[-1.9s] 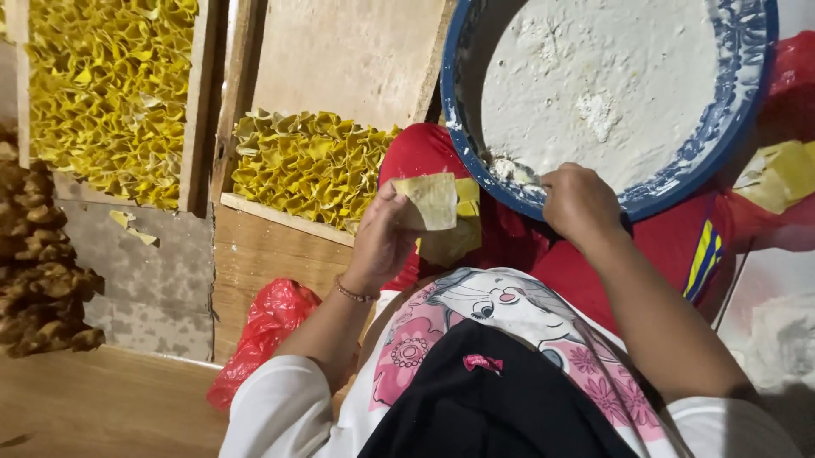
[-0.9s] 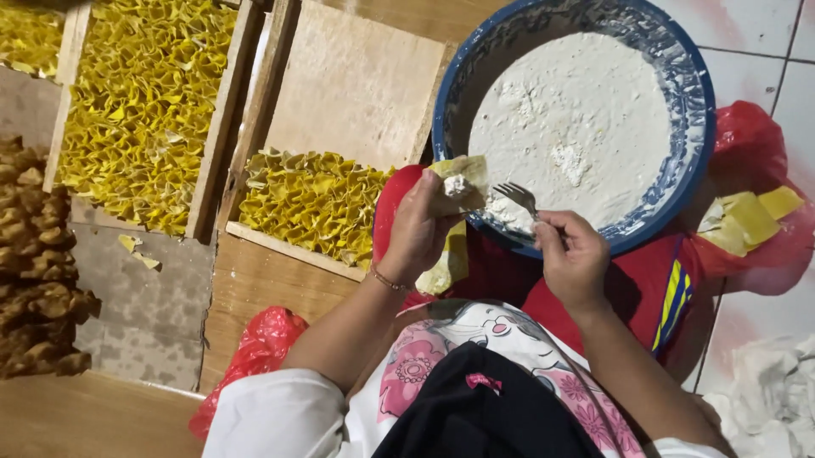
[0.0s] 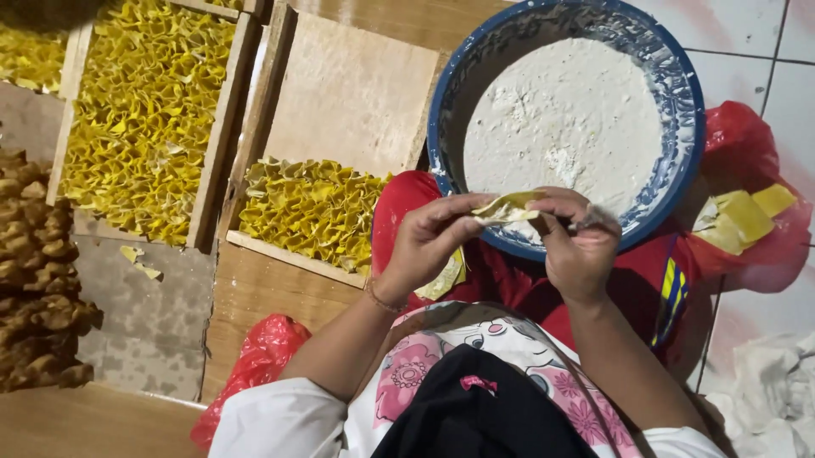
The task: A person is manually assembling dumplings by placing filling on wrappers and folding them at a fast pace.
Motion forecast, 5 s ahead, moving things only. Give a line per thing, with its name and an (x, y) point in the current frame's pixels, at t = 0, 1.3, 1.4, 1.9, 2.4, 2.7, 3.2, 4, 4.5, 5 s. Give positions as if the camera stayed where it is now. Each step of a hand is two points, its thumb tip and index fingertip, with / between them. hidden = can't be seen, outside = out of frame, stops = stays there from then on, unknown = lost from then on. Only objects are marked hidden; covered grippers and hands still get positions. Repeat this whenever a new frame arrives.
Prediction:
metal fork: (590, 219) (601, 217) (566, 210) (537, 246) (528, 243) (542, 241) (514, 206) (507, 209) (474, 215) (468, 218)
pale yellow dumpling wrapper: (508, 209) (518, 224) (459, 203) (380, 156) (395, 159) (381, 160) stops
yellow dumpling wrapper: hidden hidden (435, 261) (435, 261) (435, 261) (435, 261) (428, 252) (435, 218) (445, 232) (387, 229)
left hand: (483, 227)/(487, 205) (508, 234)/(517, 227) (451, 209)/(466, 198) (380, 150)/(387, 155) (400, 168)/(402, 174) (389, 202)/(392, 192) (430, 284)/(432, 277) (401, 202)/(413, 208) (438, 224)/(436, 205) (373, 216)/(384, 224)
right hand: (521, 212)/(528, 210) (546, 224)/(555, 205) (572, 223)/(558, 207) (553, 259)/(542, 243) (546, 258)/(536, 241) (551, 256)/(544, 243) (535, 223)/(525, 220) (516, 220)/(514, 214) (451, 230)/(455, 231) (451, 226)/(452, 227)

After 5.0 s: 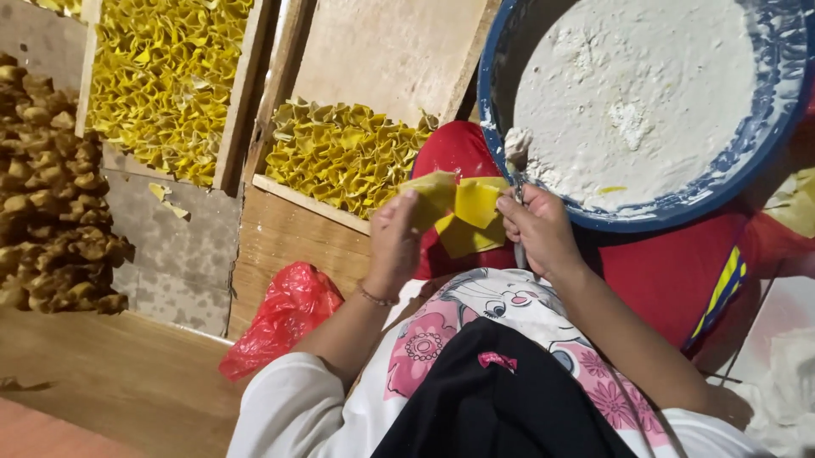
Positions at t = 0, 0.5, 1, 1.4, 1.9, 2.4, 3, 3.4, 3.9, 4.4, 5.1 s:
metal fork: (518, 191) (496, 200) (523, 179) (568, 177) (570, 193) (600, 185) (568, 192) (573, 189) (551, 172) (556, 186) (556, 180)
yellow dumpling wrapper: (429, 198) (470, 191) (479, 190) (519, 190) (533, 187) (558, 207) (410, 122) (413, 126) hidden hidden hidden
yellow dumpling wrapper: (480, 201) hidden hidden hidden hidden hidden (465, 225) (465, 225) (469, 220) (475, 205) (448, 180)
left hand: (415, 183)/(426, 193) (440, 183)/(449, 190) (446, 173)/(465, 172) (489, 208)/(490, 179) (523, 194)/(526, 184) (551, 219)/(564, 213) (410, 118)/(409, 125) (413, 130)/(412, 135) (470, 233)/(476, 226) (477, 221)/(484, 194) (438, 178)/(435, 167)
right hand: (499, 199)/(499, 200) (508, 210)/(499, 193) (522, 207)/(525, 181) (536, 194)/(543, 188) (534, 192)/(557, 168) (572, 199)/(581, 173) (575, 199)/(584, 182) (576, 197)/(581, 182) (569, 186)/(562, 182) (574, 197)/(563, 193) (574, 193)/(564, 188)

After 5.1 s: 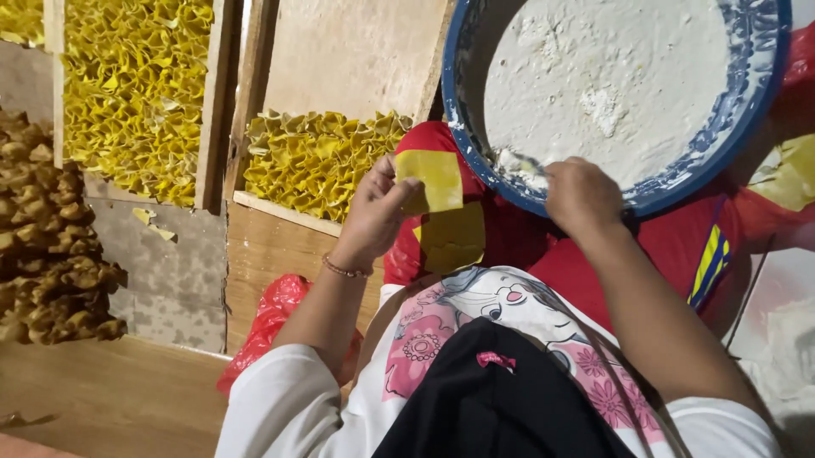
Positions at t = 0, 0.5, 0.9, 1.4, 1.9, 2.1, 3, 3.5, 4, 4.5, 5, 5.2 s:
metal fork: (537, 170) (536, 172) (537, 184) (517, 188) (495, 185) (502, 180) (494, 182) (497, 183) (529, 150) (526, 164) (510, 181) (522, 175)
yellow dumpling wrapper: (429, 181) (482, 171) (509, 172) (478, 181) (453, 185) (416, 177) (462, 165) (459, 162) (419, 157) (452, 171) (473, 175) (483, 182)
yellow dumpling wrapper: hidden hidden hidden hidden hidden (452, 186) hidden hidden (441, 171) stops
left hand: (414, 181)/(410, 171) (472, 189)/(460, 159) (503, 202)/(508, 191) (480, 199)/(482, 199) (438, 193)/(432, 183) (397, 185)/(397, 177) (423, 156)/(433, 157) (419, 146)/(438, 147) (377, 136)/(395, 155) (421, 141)/(438, 161) (445, 145)/(451, 166) (459, 169)/(492, 163)
right hand: (555, 183)/(546, 178) (514, 185)/(520, 181) (515, 195)/(513, 193) (480, 201)/(488, 193) (462, 193)/(480, 190) (472, 192)/(487, 195) (504, 193)/(499, 180) (506, 193)/(502, 198) (546, 158)/(546, 163) (544, 174)/(535, 166) (494, 196)/(504, 172) (503, 182)/(507, 179)

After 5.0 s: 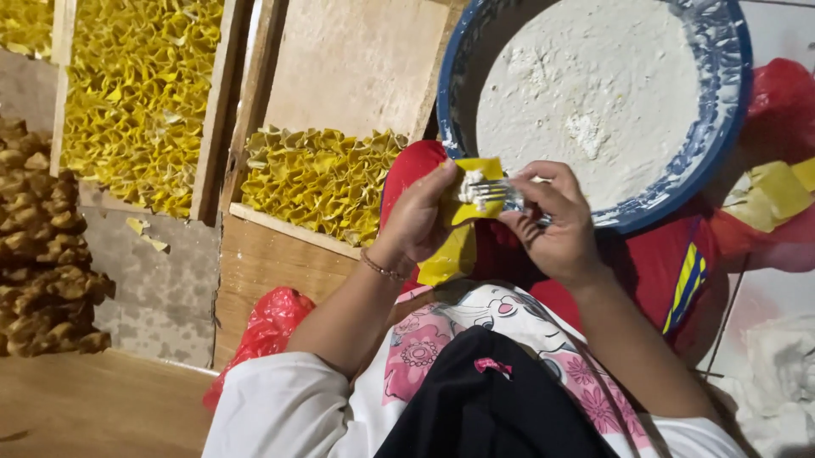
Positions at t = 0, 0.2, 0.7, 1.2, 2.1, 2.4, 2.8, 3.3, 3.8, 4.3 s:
metal fork: (512, 195) (524, 189) (554, 196) (569, 194) (606, 198) (554, 190) (516, 167) (528, 190) (506, 190) (525, 192)
yellow dumpling wrapper: (475, 190) (484, 197) (507, 200) (515, 215) (369, 132) hidden hidden hidden hidden hidden
yellow dumpling wrapper: (448, 183) (448, 183) (448, 183) (448, 183) (448, 183) (448, 183) (456, 185) (415, 186) (464, 184) (452, 176)
left hand: (451, 159)/(456, 178) (466, 180)/(496, 177) (499, 203)/(499, 187) (506, 221)/(529, 206) (370, 131)/(372, 136) (373, 140)/(372, 126) (452, 212)/(453, 205) (390, 179)/(395, 180) (442, 168)/(443, 187) (429, 148)/(433, 168)
right hand: (497, 208)/(507, 185) (506, 195)/(510, 192) (519, 196)/(530, 182) (518, 206)/(551, 185) (579, 218)/(592, 203) (573, 213)/(567, 196) (537, 182)/(524, 173) (544, 198)/(534, 190) (518, 206)/(512, 191) (519, 203)/(524, 185)

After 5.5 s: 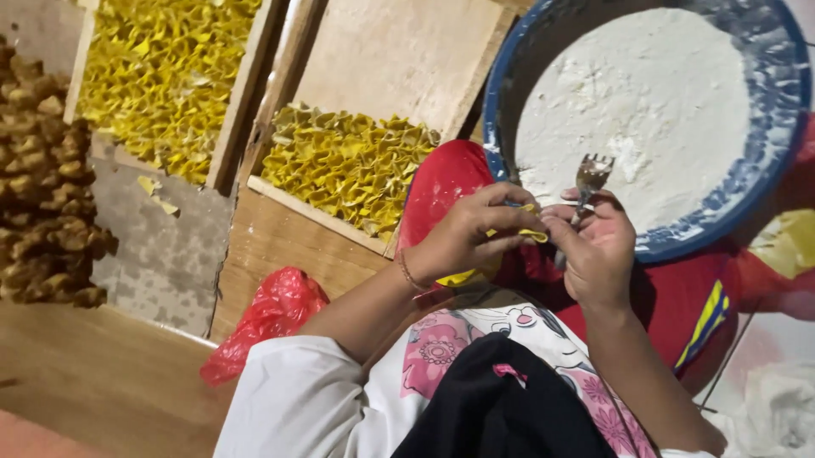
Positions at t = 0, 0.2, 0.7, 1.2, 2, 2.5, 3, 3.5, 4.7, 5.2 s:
metal fork: (582, 206) (597, 201) (627, 206) (589, 205) (590, 218) (572, 213) (548, 206) (557, 188) (597, 198) (631, 201)
yellow dumpling wrapper: (528, 225) (467, 182) (382, 117) hidden hidden hidden hidden hidden hidden hidden
yellow dumpling wrapper: hidden hidden (466, 237) (466, 237) (469, 243) (452, 238) (519, 185) (516, 191) (551, 221) (385, 130)
left hand: (531, 239)/(542, 226) (472, 190)/(470, 186) (383, 116)/(388, 122) (453, 258)/(470, 245) (447, 247)/(438, 238) (441, 230)/(443, 225) (490, 176)/(507, 180) (492, 183)/(509, 177) (545, 220)/(570, 207) (394, 133)/(400, 142)
right hand: (545, 218)/(569, 197) (568, 216)/(588, 188) (597, 225)/(615, 206) (612, 219)/(598, 205) (609, 230)/(599, 226) (587, 222)/(580, 212) (554, 212)/(554, 206) (551, 199)/(553, 187) (557, 213)/(578, 186) (597, 218)/(617, 194)

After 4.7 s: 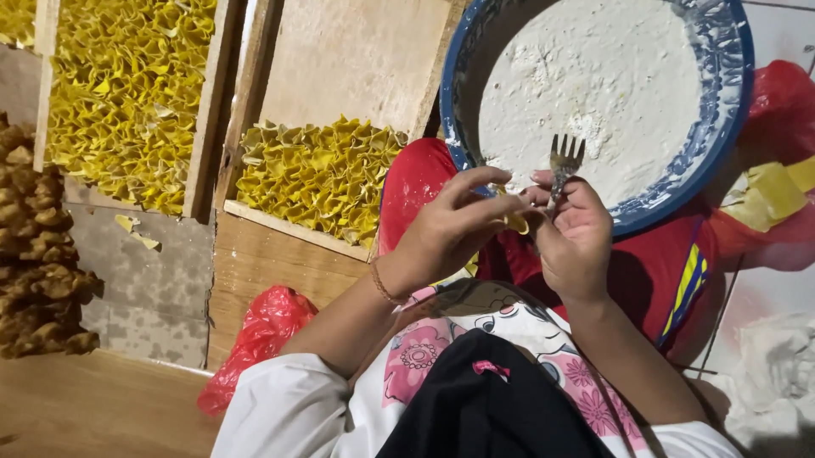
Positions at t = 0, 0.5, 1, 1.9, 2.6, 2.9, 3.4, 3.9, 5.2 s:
metal fork: (556, 188) (595, 187) (568, 192) (547, 195) (542, 197) (546, 194) (531, 182) (544, 186) (515, 192)
yellow dumpling wrapper: (513, 216) (351, 143) (331, 117) hidden hidden hidden hidden hidden hidden
yellow dumpling wrapper: hidden (454, 244) (454, 244) (461, 234) (426, 211) (420, 205) (416, 204) (420, 195) (463, 170)
left hand: (504, 216)/(523, 202) (361, 145)/(367, 152) (334, 120)/(338, 118) (475, 253)/(474, 241) (411, 198)/(417, 194) (407, 195)/(411, 189) (401, 193)/(406, 186) (406, 183)/(411, 178) (430, 158)/(450, 158)
right hand: (521, 206)/(538, 178) (565, 207)/(581, 181) (580, 218)/(579, 200) (562, 198)/(552, 202) (561, 204)/(549, 204) (562, 201)/(553, 204) (547, 189)/(535, 187) (561, 194)/(550, 196) (519, 202)/(517, 192)

